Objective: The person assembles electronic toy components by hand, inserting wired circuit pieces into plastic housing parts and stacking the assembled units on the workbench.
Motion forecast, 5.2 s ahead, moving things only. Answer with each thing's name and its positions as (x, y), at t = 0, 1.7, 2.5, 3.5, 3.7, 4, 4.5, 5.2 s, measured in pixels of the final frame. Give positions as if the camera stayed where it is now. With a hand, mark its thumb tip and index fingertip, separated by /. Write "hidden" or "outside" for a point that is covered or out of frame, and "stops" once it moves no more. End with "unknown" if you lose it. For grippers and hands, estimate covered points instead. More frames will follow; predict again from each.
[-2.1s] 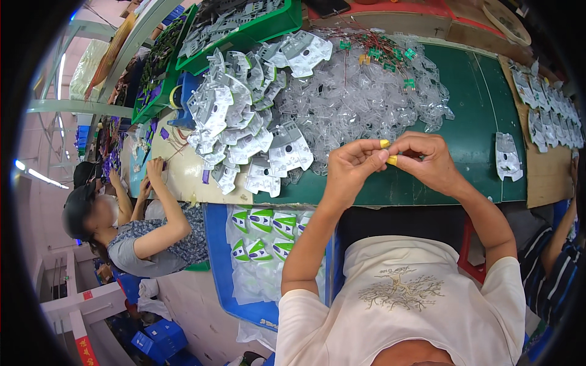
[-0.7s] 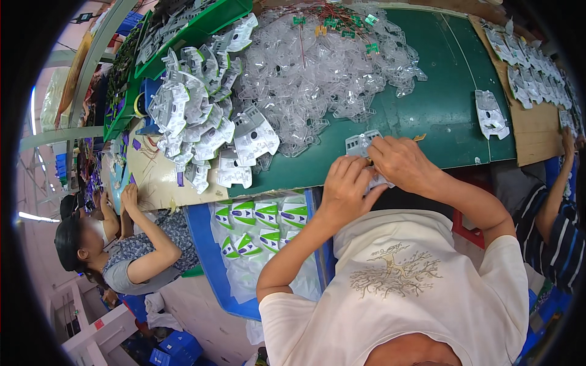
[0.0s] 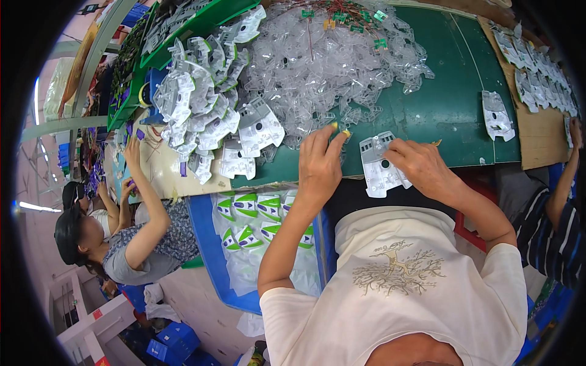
white plastic toy housing: (382, 165) (391, 168) (407, 158) (501, 114) stops
small wired circuit board: (437, 143) (395, 179) (410, 177) (501, 127) stops
small wired circuit board: (307, 14) (307, 14) (307, 14) (307, 14) (307, 14) (325, 46) (362, 134) (366, 150)
clear plastic insert: (337, 123) (382, 143) (390, 139) hidden hidden hidden hidden hidden
left hand: (338, 149)/(343, 141) (378, 163)/(389, 134) (375, 157)/(379, 136) (376, 161)/(377, 145) (374, 161)/(373, 146) (347, 153)/(342, 139) (356, 143)/(348, 130) (328, 161)/(323, 140)
right hand: (402, 165)/(391, 155) (414, 176)/(406, 166) (433, 160)/(435, 150) (429, 78)/(424, 65) (325, 47)/(317, 46) (336, 80)/(329, 74) (376, 140)/(369, 130) (376, 154)/(373, 150)

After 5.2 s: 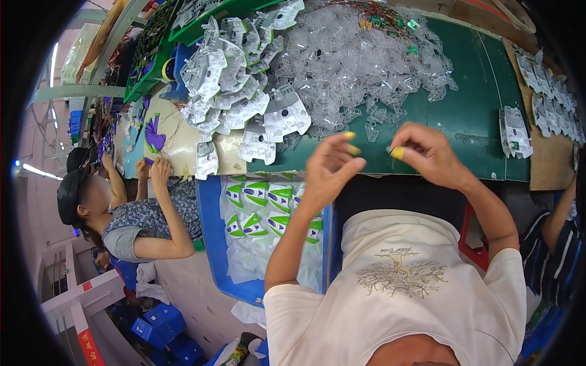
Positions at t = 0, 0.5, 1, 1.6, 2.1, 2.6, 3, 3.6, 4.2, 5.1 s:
white plastic toy housing: (287, 112) (330, 135) (398, 163) (411, 167) (414, 169) (416, 169) (418, 169) (420, 171) (509, 137) (523, 130)
small wired circuit board: (390, 149) (426, 143) (440, 141) (462, 156) (459, 150) (444, 159) (432, 165) (412, 176) (504, 142) (519, 134)
clear plastic insert: hidden hidden (371, 132) (362, 129) (408, 150) (411, 148) (414, 145) (416, 149) (505, 120) hidden
left hand: (350, 155)/(348, 135) (333, 160)/(335, 149) (399, 189)/(398, 176) (364, 140)/(367, 133) (390, 168)/(402, 159) (404, 167)/(409, 157) (406, 165)/(420, 139) (403, 165)/(417, 134) (392, 161)/(397, 143) (393, 163)/(395, 150)
right hand: (398, 154)/(396, 150) (427, 149)/(427, 147) (406, 172)/(409, 168) (428, 172)/(420, 160) (427, 170)/(419, 160) (426, 163)/(429, 157) (428, 181)/(429, 162) (428, 194)/(426, 186) (524, 159)/(527, 152) (406, 31)/(407, 30)

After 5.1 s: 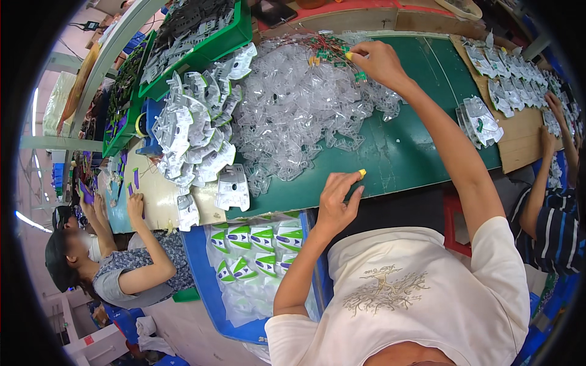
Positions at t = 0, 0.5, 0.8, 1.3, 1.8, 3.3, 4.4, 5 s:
white plastic toy housing: (233, 188) (233, 188) (233, 188) (233, 188) (233, 188) (321, 200) (364, 190) (370, 192)
small wired circuit board: (361, 76) (364, 81) (384, 73) (379, 113) (385, 163) (377, 171) (418, 171) (418, 167)
clear plastic insert: hidden hidden hidden hidden hidden hidden (329, 168) (360, 174)
left hand: (360, 188)/(359, 175) (359, 183)/(358, 171) (363, 172)/(362, 160) (352, 158)/(349, 142) (352, 163)/(348, 153) (314, 223)/(315, 216) (324, 184)/(326, 174) (352, 194)/(359, 184)
right hand: (352, 58)/(354, 56) (374, 68)/(370, 72) (374, 66)/(368, 68) (380, 117)/(376, 116) (393, 166)/(385, 161) (383, 173)/(380, 171) (383, 187)/(372, 180) (383, 186)/(373, 180)

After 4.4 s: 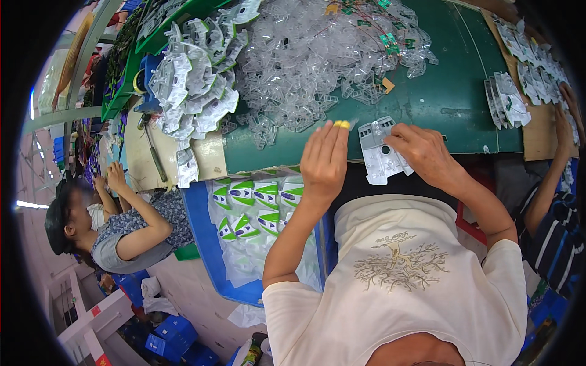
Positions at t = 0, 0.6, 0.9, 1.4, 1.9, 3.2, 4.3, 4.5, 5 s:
white plastic toy housing: (383, 150) (390, 153) (391, 152) (393, 152) (395, 152) (516, 121) hidden hidden hidden
small wired circuit board: (442, 138) (443, 133) (431, 140) (410, 151) (388, 163) (514, 127) hidden hidden hidden
small wired circuit board: (387, 85) (387, 85) (387, 85) (387, 85) (387, 85) (387, 85) (419, 122) (417, 139) (389, 129)
clear plastic insert: (346, 122) (380, 132) (382, 130) (384, 127) (387, 128) hidden hidden hidden hidden
left hand: (339, 138)/(342, 127) (369, 153)/(378, 142) (378, 151)/(382, 140) (380, 149)/(392, 123) (378, 149)/(389, 117) (359, 149)/(360, 131) (376, 125)/(374, 106) (382, 126)/(383, 111) (379, 133)/(376, 122)
right hand: (403, 149)/(392, 140) (404, 149)/(394, 140) (402, 144)/(398, 135) (409, 159)/(407, 142) (411, 168)/(404, 163) (518, 134)/(522, 125) (421, 122)/(416, 122) (423, 141)/(418, 139) (394, 132)/(392, 129)

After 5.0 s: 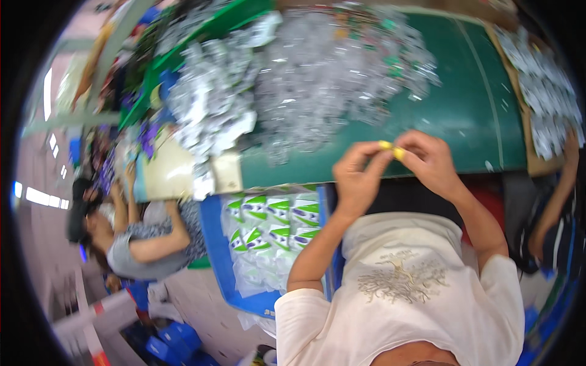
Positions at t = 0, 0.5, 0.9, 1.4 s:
white plastic toy housing: (203, 180) (203, 180) (204, 175) (358, 165)
small wired circuit board: (395, 150) (374, 155) (391, 141) (391, 160)
left hand: (385, 155)/(382, 144) (363, 160)/(368, 145) (218, 191)/(209, 180) (363, 193)/(362, 181)
right hand: (398, 154)/(397, 151) (386, 159)/(382, 157) (395, 143)/(394, 141) (391, 163)/(389, 156)

